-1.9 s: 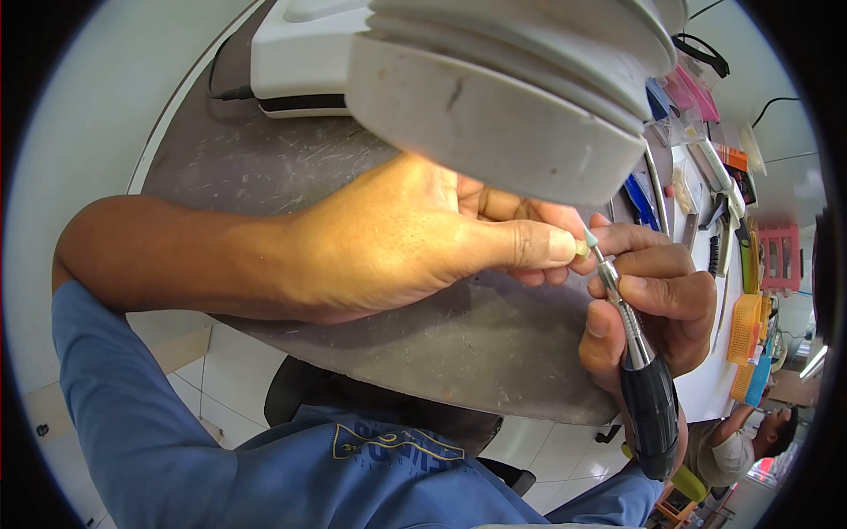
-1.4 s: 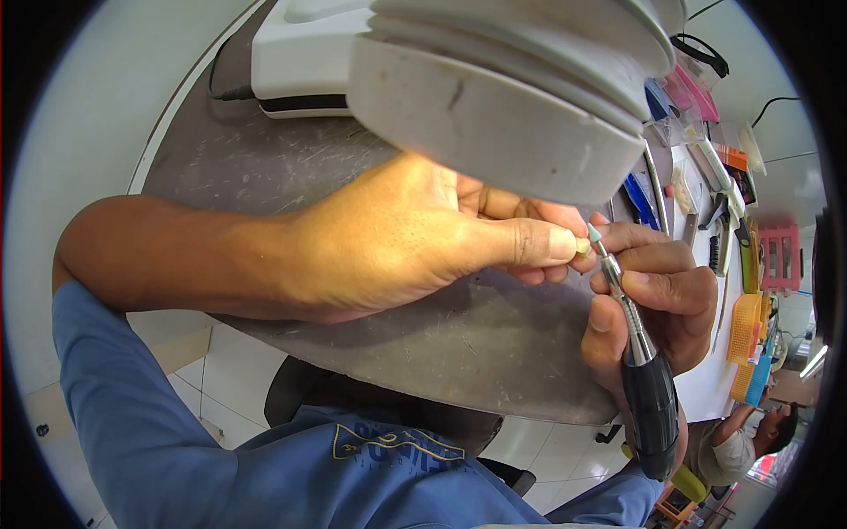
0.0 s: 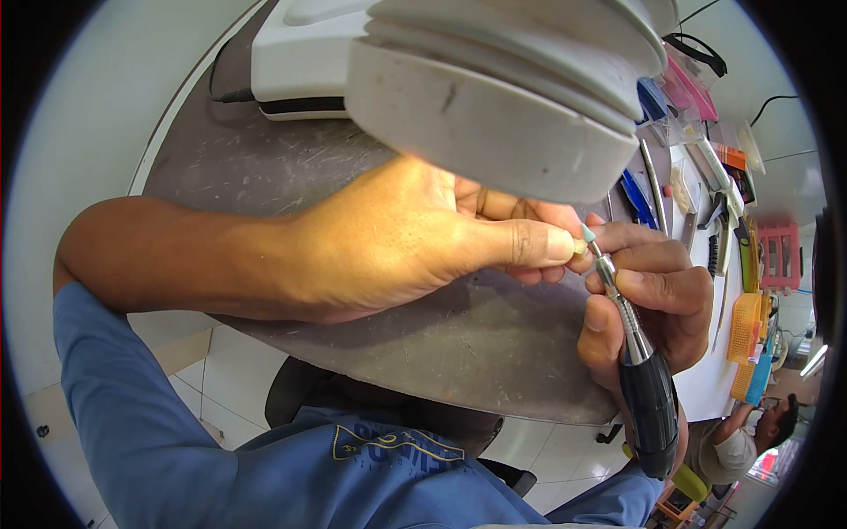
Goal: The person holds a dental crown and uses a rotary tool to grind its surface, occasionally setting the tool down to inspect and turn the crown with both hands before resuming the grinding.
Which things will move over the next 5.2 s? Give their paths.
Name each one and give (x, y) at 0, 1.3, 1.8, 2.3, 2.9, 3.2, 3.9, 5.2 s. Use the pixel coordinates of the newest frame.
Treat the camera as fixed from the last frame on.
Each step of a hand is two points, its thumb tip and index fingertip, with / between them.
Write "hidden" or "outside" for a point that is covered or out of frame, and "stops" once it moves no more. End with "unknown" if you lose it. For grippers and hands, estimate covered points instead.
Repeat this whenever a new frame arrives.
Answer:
small ivory dental crown: (578, 246) (574, 258) (572, 252) (570, 242) (570, 238) (570, 236) (569, 224) (575, 242)
black and silver rotary tool: (639, 357) (658, 274) (654, 281) (656, 284) (687, 296) (677, 316) (649, 350) (636, 354)
left hand: (569, 240)/(569, 240) (568, 261)/(562, 247) (557, 244)/(566, 229) (558, 255)/(565, 215) (561, 246)/(560, 220) (560, 245)/(565, 218) (560, 227)/(562, 207) (552, 242)/(547, 234)
right hand: (566, 300)/(625, 277) (584, 247)/(586, 209) (573, 261)/(597, 210) (573, 257)/(601, 214) (644, 251)/(622, 188) (643, 267)/(641, 222) (597, 312)/(641, 273) (575, 308)/(623, 275)

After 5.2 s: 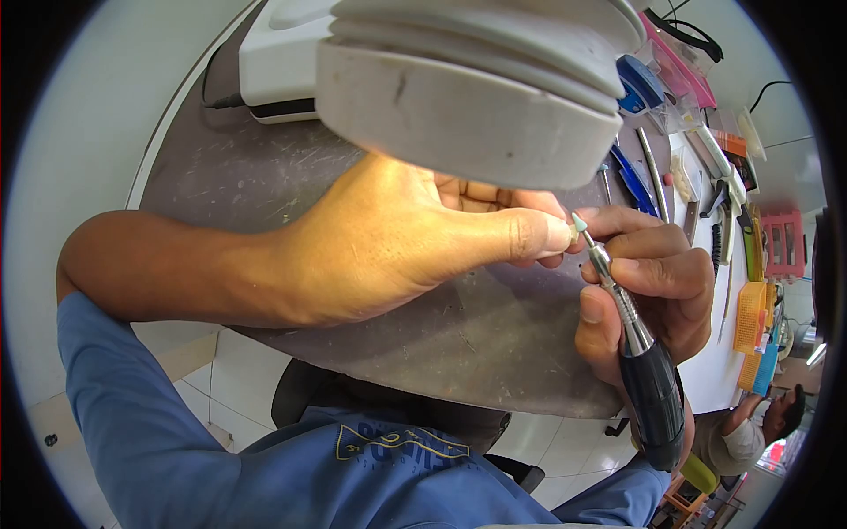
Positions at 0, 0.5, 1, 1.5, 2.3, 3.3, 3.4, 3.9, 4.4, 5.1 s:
black and silver rotary tool: (638, 346) (638, 346) (640, 342) (638, 344) (642, 340) (648, 337) (647, 337) (642, 347) (643, 347) (682, 280)
right hand: (574, 300)/(622, 265) (577, 298)/(622, 263) (578, 293)/(623, 257) (576, 295)/(621, 261) (578, 297)/(624, 257) (587, 291)/(631, 254) (585, 295)/(628, 256) (581, 306)/(625, 265) (583, 304)/(624, 264) (640, 233)/(623, 198)

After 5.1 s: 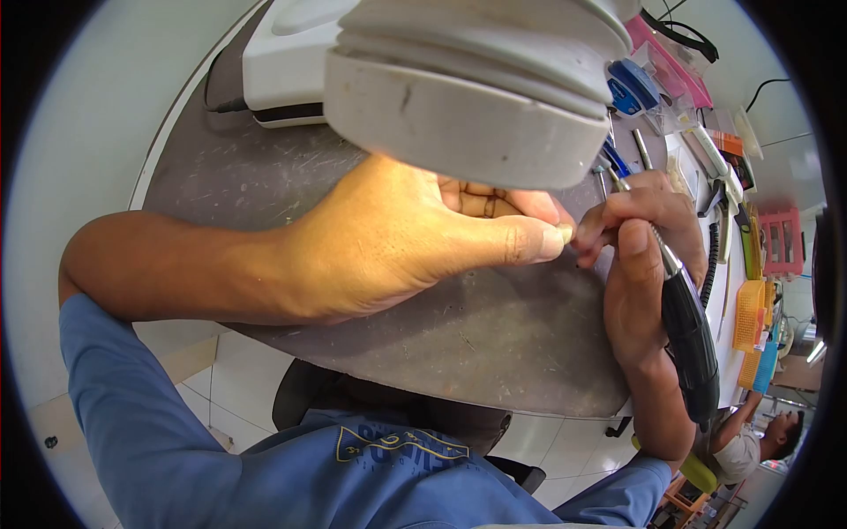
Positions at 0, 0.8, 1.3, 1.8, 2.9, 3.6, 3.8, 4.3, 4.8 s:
black and silver rotary tool: (675, 278) (645, 270) (644, 266) (654, 271) (658, 288) (673, 236) (670, 231) (684, 223) (715, 287)
left hand: (550, 244)/(538, 223) (567, 243)/(551, 229) (563, 257)/(543, 229) (549, 262)/(532, 216) (565, 255)/(534, 203) (564, 243)/(558, 221) (581, 277)/(572, 255) (654, 243)/(644, 219) (641, 232)/(630, 210)
right hand: (632, 232)/(616, 198) (557, 253)/(573, 207) (559, 249)/(572, 212) (560, 259)/(564, 218) (599, 287)/(580, 240) (661, 190)/(613, 181) (661, 190)/(611, 180) (723, 181)/(668, 161) (704, 222)/(685, 191)

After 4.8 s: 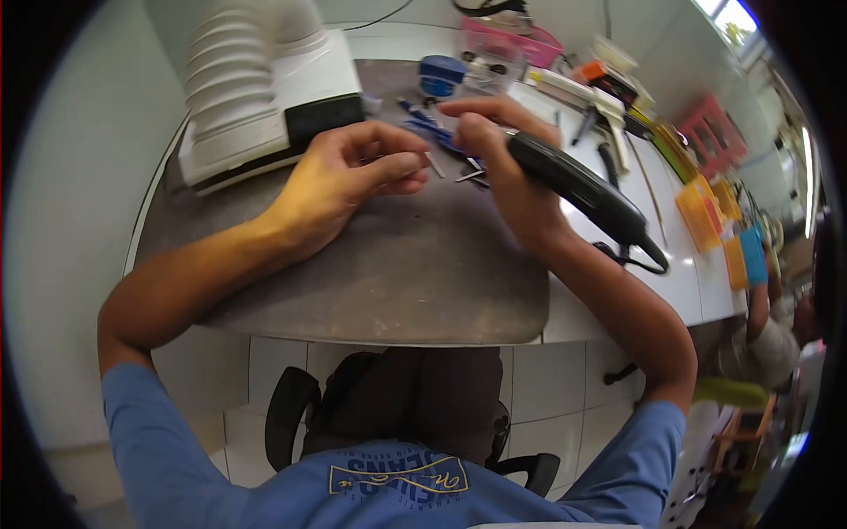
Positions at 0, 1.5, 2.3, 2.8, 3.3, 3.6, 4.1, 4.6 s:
black and silver rotary tool: (549, 167) (512, 233) (637, 127) (597, 221) (591, 236) stops
left hand: (415, 158)/(418, 152) (416, 176)/(425, 173) (415, 193)/(417, 183) (405, 203)/(401, 190) (408, 205)/(411, 192) (413, 206)/(414, 191) (412, 204)/(414, 188) (416, 206)/(423, 189)
right hand: (470, 120)/(451, 113) (446, 210)/(453, 179) (614, 106)/(605, 132) (595, 242)/(607, 218) (534, 412)/(560, 364) outside outside outside

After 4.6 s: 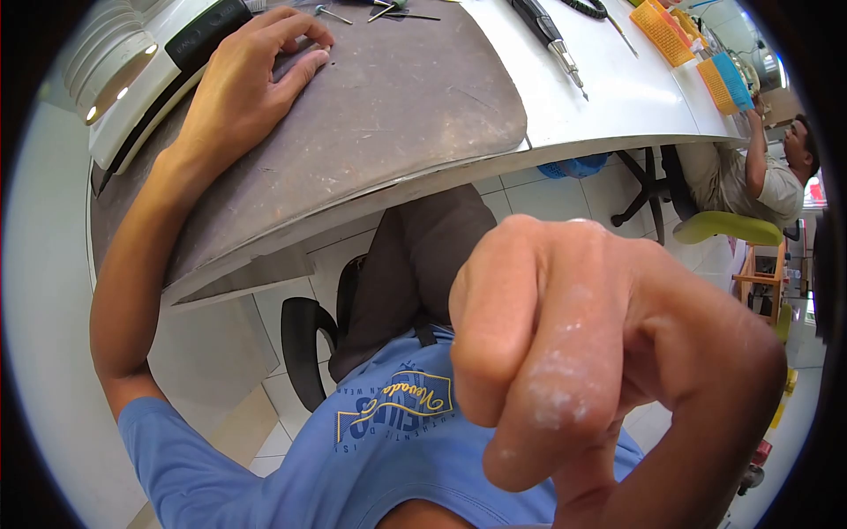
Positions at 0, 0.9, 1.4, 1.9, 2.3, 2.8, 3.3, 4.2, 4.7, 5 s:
black and silver rotary tool: (551, 34) (551, 34) (551, 34) (551, 34) (551, 34) (551, 34) outside outside outside outside
right hand: (477, 518)/(601, 449) (505, 485)/(576, 419) (505, 467)/(549, 408) (544, 491)/(542, 438) (616, 495)/(580, 451) (621, 66)/(607, 68) (533, 12)/(566, 49) (323, 4)/outside (320, 23)/outside (315, 24)/(311, 0)

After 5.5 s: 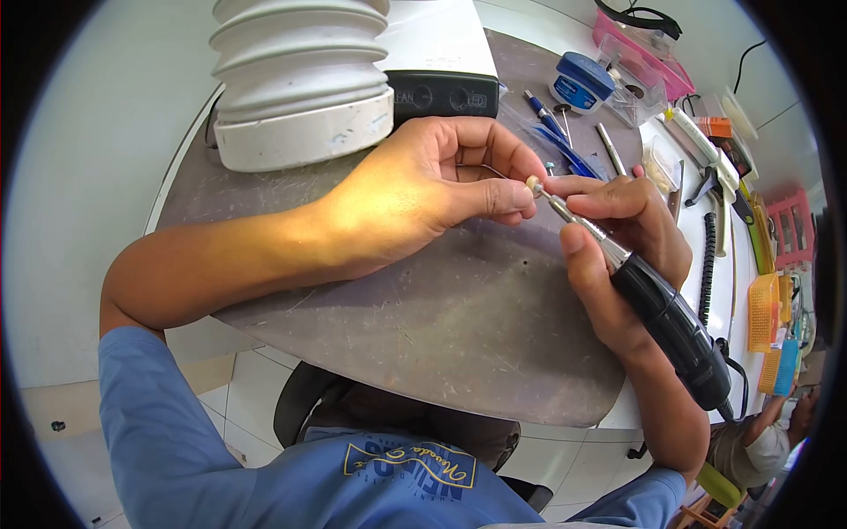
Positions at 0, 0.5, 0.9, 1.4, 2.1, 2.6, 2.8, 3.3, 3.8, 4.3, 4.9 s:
small ivory dental crown: (533, 185) (533, 186) (534, 185) (533, 187) (534, 209) (528, 220) stops
black and silver rotary tool: (625, 268) (625, 268) (627, 267) (622, 274) (626, 289) (613, 281) (610, 277) (611, 281) (603, 289) (612, 290) (614, 292)
left hand: (534, 197)/(536, 180) (535, 196)/(539, 179) (530, 198)/(540, 178) (534, 200)/(540, 180) (528, 215)/(533, 201) (526, 220)/(534, 209) (529, 221)/(539, 210) (516, 229)/(530, 219) (526, 235)/(531, 219) stops
right hand: (563, 235)/(577, 205) (564, 236)/(576, 206) (571, 236)/(578, 209) (573, 240)/(580, 212) (568, 256)/(585, 225) (596, 271)/(596, 235) (596, 276)/(596, 241) (590, 269)/(596, 244) (567, 277)/(584, 248) (570, 271)/(589, 246) (570, 270)/(582, 245)

